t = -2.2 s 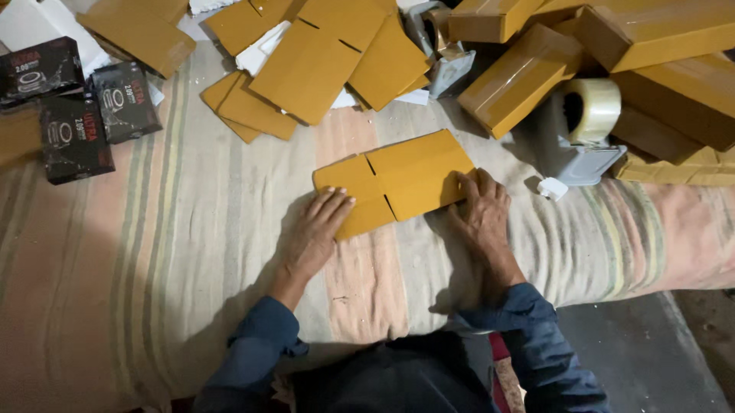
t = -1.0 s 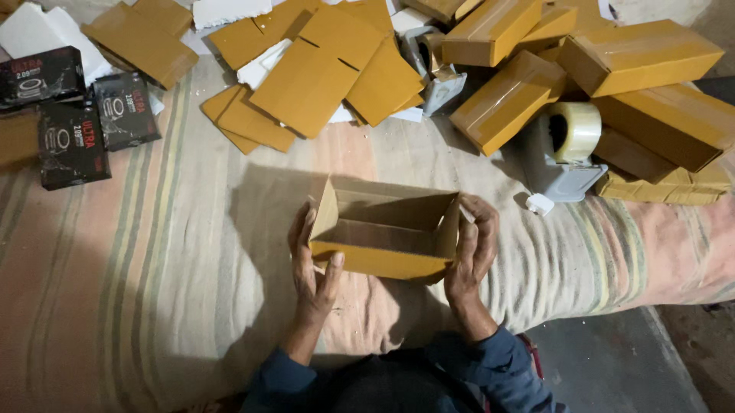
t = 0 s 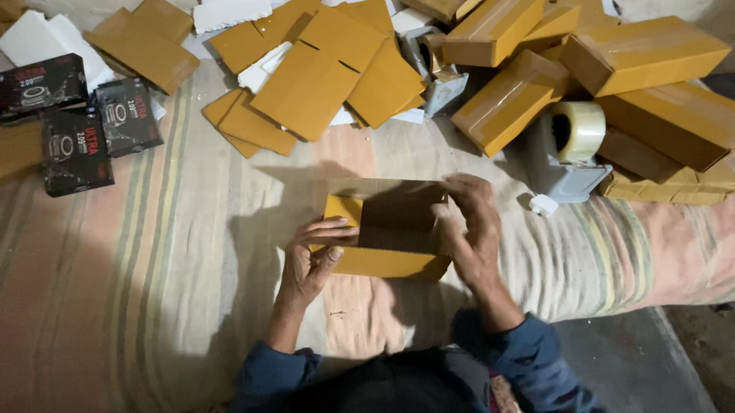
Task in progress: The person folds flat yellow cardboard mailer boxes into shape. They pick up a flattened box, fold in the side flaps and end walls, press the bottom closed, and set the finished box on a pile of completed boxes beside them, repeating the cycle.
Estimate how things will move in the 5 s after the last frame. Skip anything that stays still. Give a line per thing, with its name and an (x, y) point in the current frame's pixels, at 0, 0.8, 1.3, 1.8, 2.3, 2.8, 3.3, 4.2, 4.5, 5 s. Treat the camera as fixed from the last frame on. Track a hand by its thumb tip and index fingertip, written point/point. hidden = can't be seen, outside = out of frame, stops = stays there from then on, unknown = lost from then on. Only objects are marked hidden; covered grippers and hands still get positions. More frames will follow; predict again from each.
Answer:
left hand: (345, 250)/(350, 232) (342, 235)/(340, 208) (320, 240)/(329, 217) (293, 250)/(290, 227) (389, 222)/(382, 189) (402, 214)/(391, 199) (372, 210)/(359, 197) (360, 211)/(361, 194) (374, 267)/(368, 198) (332, 221)/(323, 203)
right hand: (438, 215)/(438, 188) (428, 225)/(441, 213) (370, 228)/(383, 193) (367, 230)/(385, 192) (404, 231)/(420, 199) (408, 236)/(422, 198) (413, 236)/(421, 196) (395, 221)/(409, 200) (369, 282)/(375, 204) (424, 217)/(423, 207)

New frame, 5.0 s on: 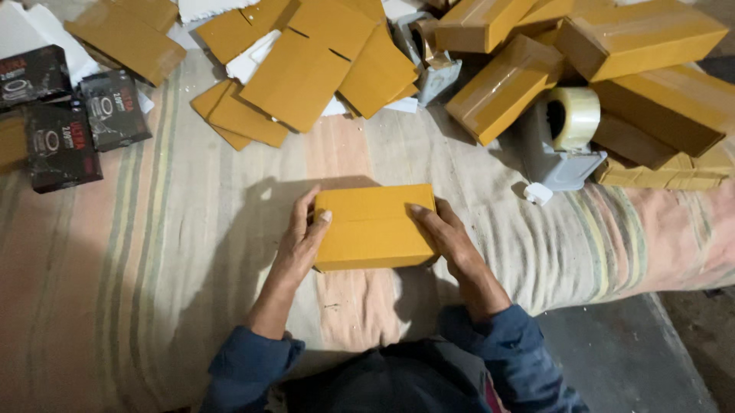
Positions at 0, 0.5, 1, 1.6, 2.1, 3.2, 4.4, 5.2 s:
yellow cardboard mailer box: (374, 226) (376, 265) (378, 236) (372, 227) (373, 232) (376, 239) (384, 235) (386, 236)
left hand: (327, 214)/(318, 195) (340, 293)/(302, 219) (345, 306)/(302, 249) (339, 267)/(303, 224) (338, 254)/(339, 243) (336, 244)/(330, 219) (382, 227)/(379, 200) (374, 211)/(364, 209)
right hand: (420, 208)/(418, 198) (420, 279)/(439, 203) (431, 292)/(451, 236) (392, 251)/(378, 194) (408, 224)/(402, 196) (369, 278)/(383, 211) (399, 220)/(407, 195) (380, 211)/(393, 200)

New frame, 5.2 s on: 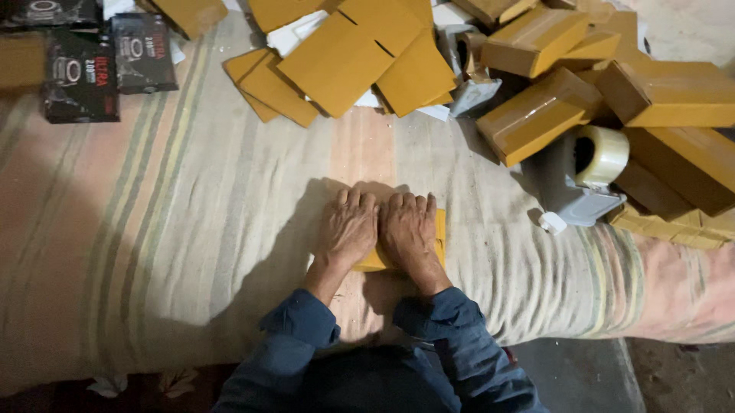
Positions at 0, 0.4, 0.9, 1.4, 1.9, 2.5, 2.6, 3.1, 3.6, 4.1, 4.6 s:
left hand: (380, 210)/(370, 206) (376, 208)/(365, 205) (380, 208)/(366, 205) (376, 203)/(366, 200) (375, 203)/(362, 196) (374, 288)/(376, 228) (367, 292)/(375, 225) (352, 283)/(345, 214) (355, 274)/(345, 218) (364, 218)/(351, 190) (362, 214)/(346, 200)
right hand: (384, 211)/(399, 203) (419, 213)/(433, 201) (389, 214)/(400, 201) (405, 211)/(417, 204) (397, 209)/(411, 201) (373, 270)/(388, 221) (376, 271)/(385, 222) (424, 261)/(424, 223) (408, 269)/(423, 227) (400, 229)/(415, 198) (412, 214)/(423, 202)

